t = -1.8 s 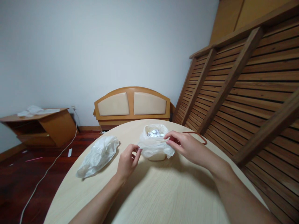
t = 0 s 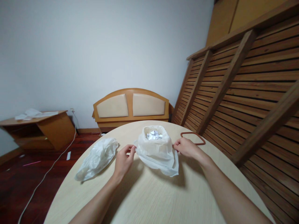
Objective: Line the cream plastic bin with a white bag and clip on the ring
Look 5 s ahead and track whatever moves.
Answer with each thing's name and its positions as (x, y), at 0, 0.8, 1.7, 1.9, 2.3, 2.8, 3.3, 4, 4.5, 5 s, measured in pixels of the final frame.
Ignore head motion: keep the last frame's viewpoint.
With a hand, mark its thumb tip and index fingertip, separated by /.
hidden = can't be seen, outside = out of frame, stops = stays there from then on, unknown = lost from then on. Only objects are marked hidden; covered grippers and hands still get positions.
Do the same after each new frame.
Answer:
white plastic bag with trash: (157, 149) (158, 143) (159, 145) (159, 145) (158, 145) (162, 146) (165, 143) (164, 150) (164, 148) (161, 149)
left hand: (135, 147)/(137, 149) (138, 149)/(140, 144) (146, 159)/(148, 144) (146, 159)/(148, 144) (142, 154)/(147, 148) (143, 156)/(149, 153) (142, 156)/(148, 150) (143, 160)/(148, 159) (148, 167)/(153, 167) (143, 159)/(148, 158)
right hand: (175, 147)/(178, 151) (173, 126)/(173, 129) (165, 132)/(164, 134) (167, 131)/(165, 133) (166, 133)/(164, 134) (178, 125)/(177, 127) (188, 117)/(189, 120) (176, 133)/(175, 127) (176, 126)/(174, 126) (169, 132)/(166, 132)

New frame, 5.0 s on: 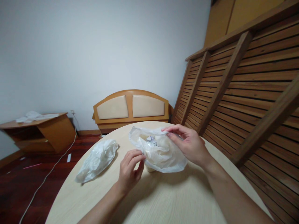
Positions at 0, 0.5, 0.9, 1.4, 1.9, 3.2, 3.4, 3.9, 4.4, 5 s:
white plastic bag with trash: (159, 149) (152, 145) (150, 143) (152, 144) (158, 149) (157, 145) (157, 144) (157, 147) (155, 146) (159, 148)
left hand: (141, 159)/(146, 158) (145, 162)/(147, 162) (144, 161)/(147, 160) (143, 158)/(146, 151) (147, 146)/(151, 143) (139, 136)/(142, 135) (137, 134)/(141, 133) (153, 146)/(156, 145) (154, 149)/(158, 142) (156, 162)/(165, 163)
right hand: (166, 133)/(163, 133) (154, 150)/(150, 150) (151, 163)/(145, 152) (159, 154)/(148, 152) (167, 150)/(159, 146) (170, 139)/(167, 137) (169, 135)/(168, 134) (160, 146)/(155, 140) (158, 150)/(156, 154) (162, 155)/(156, 139)

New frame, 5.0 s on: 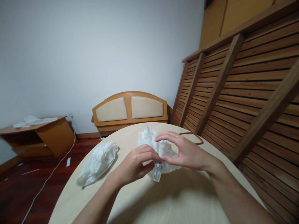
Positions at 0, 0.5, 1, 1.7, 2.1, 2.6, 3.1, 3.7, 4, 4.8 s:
left hand: (156, 163)/(164, 164) (153, 167)/(162, 171) (155, 167)/(162, 170) (149, 149)/(155, 148) (152, 153)/(161, 148) (151, 148)/(154, 148) (156, 148)/(162, 149) (148, 145)/(146, 146) (148, 144)/(145, 145) (156, 149)/(156, 146)
right hand: (161, 157)/(155, 142) (157, 144)/(150, 136) (160, 138)/(151, 132) (162, 153)/(153, 144) (162, 148)/(155, 146) (155, 160)/(150, 147) (158, 148)/(156, 146) (155, 169)/(151, 143) (164, 149)/(161, 148) (156, 151)/(150, 145)

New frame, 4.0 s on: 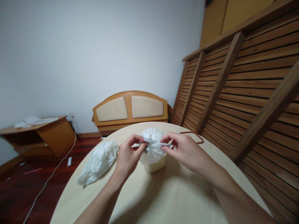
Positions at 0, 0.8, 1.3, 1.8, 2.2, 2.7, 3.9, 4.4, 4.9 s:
white plastic bag with trash: (153, 146) (153, 146) (163, 132) (166, 132) (166, 132) (169, 128) (155, 135) (157, 144) (156, 153)
cream plastic bin: (154, 162) (154, 162) (156, 158) (158, 159) (158, 158) hidden (141, 150) (136, 143) (136, 143)
left hand: (147, 142)/(144, 143) (155, 147)/(155, 144) (154, 149)/(143, 130) (159, 153)/(140, 132) (161, 158)/(137, 134) unknown
right hand: (163, 147)/(160, 145) (154, 149)/(148, 143) (181, 119)/(187, 112) (191, 116)/(198, 110) (192, 116)/(197, 111) (206, 113)/(212, 109) (174, 143)/(179, 144) (177, 168)/(176, 162) (163, 149)/(168, 139)

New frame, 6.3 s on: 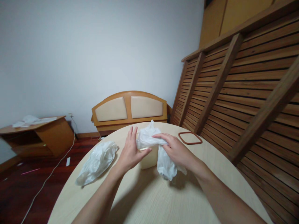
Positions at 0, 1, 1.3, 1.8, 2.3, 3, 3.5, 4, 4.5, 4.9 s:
white plastic bag with trash: (159, 147) (161, 135) (168, 128) (180, 156) (160, 163) (160, 177) (154, 185) (145, 178) (147, 178) (143, 184)
cream plastic bin: (148, 155) (151, 155) (146, 149) (136, 144) stops
left hand: (150, 148)/(138, 127) (151, 153)/(141, 142) (148, 150)/(137, 140) (139, 143)/(128, 137) (143, 144)/(134, 129) (159, 166)/(164, 166) (156, 169)/(161, 158) (136, 166)/(140, 164) (148, 185)/(153, 159) (151, 183)/(151, 182)
right hand: (164, 145)/(151, 135) (173, 130)/(167, 121) (184, 122)/(183, 113) (175, 131)/(169, 126) (168, 145)/(157, 143) (172, 151)/(158, 147) (159, 171)/(145, 153) (164, 168)/(152, 159) (158, 178)/(150, 171) (162, 172)/(158, 171)

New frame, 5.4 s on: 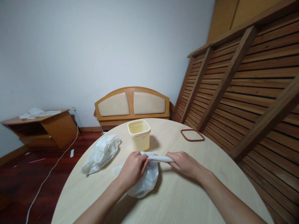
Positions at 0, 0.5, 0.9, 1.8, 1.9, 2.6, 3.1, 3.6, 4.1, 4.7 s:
white plastic bag with trash: (146, 175) (145, 174) (149, 176) (145, 178) (145, 178) (148, 179) (150, 185) (150, 185) (149, 187) (147, 187)
left hand: (149, 159)/(148, 165) (142, 154)/(144, 158) (154, 166)/(155, 169) (149, 156)/(144, 167) (149, 157)/(143, 168) (155, 165)/(157, 168) (158, 163)/(159, 171) (151, 160)/(157, 152) (155, 159)/(160, 156) (149, 156)/(154, 152)
right hand: (169, 161)/(168, 164) (169, 162)/(165, 147) (156, 174)/(151, 153) (164, 161)/(166, 165) (164, 161)/(165, 166) (163, 163)/(161, 166) (164, 161)/(157, 160) (156, 164)/(150, 158) (158, 164)/(155, 164) (155, 169)/(149, 162)

